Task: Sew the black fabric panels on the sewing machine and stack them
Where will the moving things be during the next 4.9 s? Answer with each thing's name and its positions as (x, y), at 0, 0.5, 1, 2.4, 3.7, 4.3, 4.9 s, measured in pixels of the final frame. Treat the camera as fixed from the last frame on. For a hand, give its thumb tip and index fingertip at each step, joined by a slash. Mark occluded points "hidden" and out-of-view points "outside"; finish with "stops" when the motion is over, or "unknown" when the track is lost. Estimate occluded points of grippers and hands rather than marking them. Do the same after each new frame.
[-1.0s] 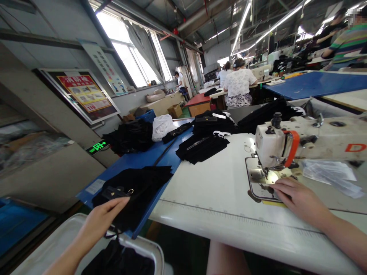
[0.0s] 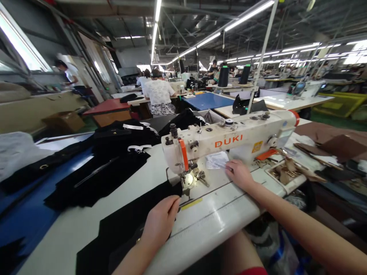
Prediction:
black fabric panel: (126, 231) (132, 222) (133, 220) (133, 228) (135, 227) (141, 215) (141, 211)
white label strip: hidden (220, 164) (219, 163) (172, 196) (172, 199) (173, 190) (173, 188)
left hand: (177, 202)/(180, 200) (175, 212)/(175, 198) (176, 208)/(175, 196) (176, 202)/(182, 201) (182, 206)/(185, 196) (183, 196)/(187, 186) (184, 193)/(186, 184)
right hand: (227, 169)/(224, 168) (227, 166)/(226, 168) (228, 162)/(226, 164) (189, 219)/(185, 213) (189, 199)/(188, 199) (189, 187)/(190, 189) (189, 187)/(189, 188)

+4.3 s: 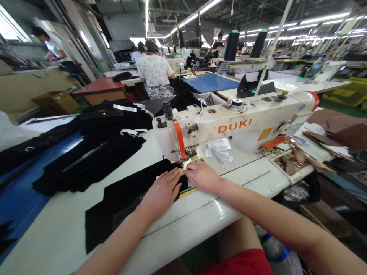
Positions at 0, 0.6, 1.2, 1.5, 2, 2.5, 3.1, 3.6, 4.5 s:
black fabric panel: (134, 202) (134, 198) (134, 195) (127, 203) (101, 236) (92, 203) (81, 167) stops
black fabric panel: hidden hidden hidden hidden outside outside hidden hidden (126, 212)
white label strip: (170, 176) (170, 174) (169, 171) (166, 173) (153, 206) (142, 170) (131, 134) stops
left hand: (180, 183)/(184, 173) (181, 181)/(184, 171) (179, 175)/(182, 167) (176, 183)/(179, 172) (113, 251)/(126, 222) unknown
right hand: (186, 175)/(187, 176) (187, 174)/(186, 175) (187, 175)/(186, 176) (189, 175)/(188, 178) (189, 179)/(187, 183) (190, 179)/(186, 181) (190, 184)/(186, 184) (189, 182)/(185, 184) (226, 158)/(225, 160)

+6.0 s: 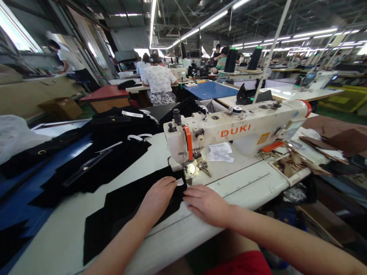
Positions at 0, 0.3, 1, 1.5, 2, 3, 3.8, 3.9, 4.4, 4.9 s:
black fabric panel: (133, 213) (134, 210) (136, 206) (137, 206) (140, 202) (144, 197) (142, 193) (141, 194) (106, 229) (101, 209)
white label strip: (174, 183) (174, 183) (174, 182) (171, 184) (172, 179) (174, 177) (171, 173) (171, 173) (153, 197) (147, 176)
left hand: (172, 186)/(179, 185) (173, 187)/(182, 187) (178, 185)/(184, 186) (180, 187)/(185, 185) (184, 187)/(186, 176) (186, 184)/(187, 174) (185, 179)/(185, 170) (183, 181)/(184, 172) (120, 236)/(132, 213) unknown
right hand: (189, 204)/(183, 201) (188, 207)/(183, 202) (188, 207)/(184, 202) (188, 187)/(186, 185) (189, 179)/(188, 179) (190, 177)/(190, 178) (191, 176)/(192, 179) (192, 177)/(192, 180) (192, 180)/(190, 185) (193, 181)/(190, 184)

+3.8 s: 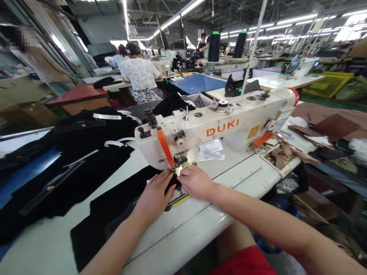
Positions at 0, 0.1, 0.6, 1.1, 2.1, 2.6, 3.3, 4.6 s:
black fabric panel: (122, 212) (119, 213) (76, 264) (64, 241) (41, 195) stops
black fabric panel: outside outside outside outside hidden hidden hidden (93, 251)
white label strip: (161, 178) (160, 178) (141, 208) (132, 186) (116, 145) stops
left hand: (174, 185)/(174, 175) (171, 189)/(173, 177) (98, 267)/(113, 234) unknown
right hand: (180, 181)/(182, 184) (180, 182)/(182, 185) (180, 187)/(179, 192) (182, 188)/(179, 191) (182, 192)/(179, 192) (182, 191)/(179, 192) (182, 191)/(180, 191) (216, 157)/(214, 158)

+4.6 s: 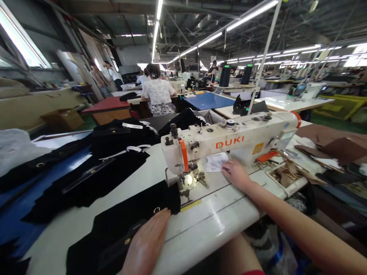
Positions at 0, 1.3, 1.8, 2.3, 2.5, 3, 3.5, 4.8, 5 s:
black fabric panel: (125, 229) (126, 228) (128, 221) (132, 222) (128, 227) (129, 226) (128, 228) (130, 223) (131, 222)
white label strip: (217, 163) (216, 165) (215, 162) (210, 174) (207, 180) (178, 198) (173, 198) (170, 195) (170, 195)
left hand: (166, 227)/(169, 215) (169, 228)/(176, 225) (173, 228)/(176, 220) (175, 229)/(176, 220) (173, 226)/(175, 211) (172, 208)/(179, 203) (168, 203)/(178, 201) (175, 200)/(181, 200) (174, 200)/(182, 200)
right hand: (223, 169)/(221, 169) (220, 163)/(219, 166) (222, 159)/(222, 154) unknown

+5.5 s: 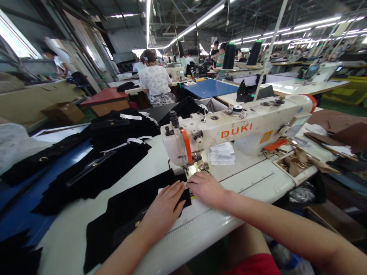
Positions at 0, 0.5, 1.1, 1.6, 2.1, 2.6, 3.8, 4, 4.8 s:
black fabric panel: (136, 215) (143, 207) (143, 204) (143, 197) (126, 227) (51, 171) (89, 175) stops
black fabric panel: hidden hidden hidden hidden hidden hidden hidden (59, 265) (135, 212)
white label strip: (173, 188) (176, 179) (176, 178) (174, 173) (168, 194) (70, 155) (134, 142) stops
left hand: (183, 200)/(187, 186) (187, 188)/(189, 176) (187, 187)/(188, 176) (185, 180)/(187, 171) (157, 235)/(157, 203) (57, 159)/(59, 145) outside (120, 242)/(135, 219) (180, 208)/(175, 191)
right hand: (190, 189)/(190, 189) (191, 178)/(192, 180) (193, 179)/(193, 180) (193, 178)/(194, 180) (194, 181)/(192, 183) (195, 181)/(192, 185) (195, 184)/(191, 186) (195, 183)/(192, 186) (227, 160)/(224, 163)

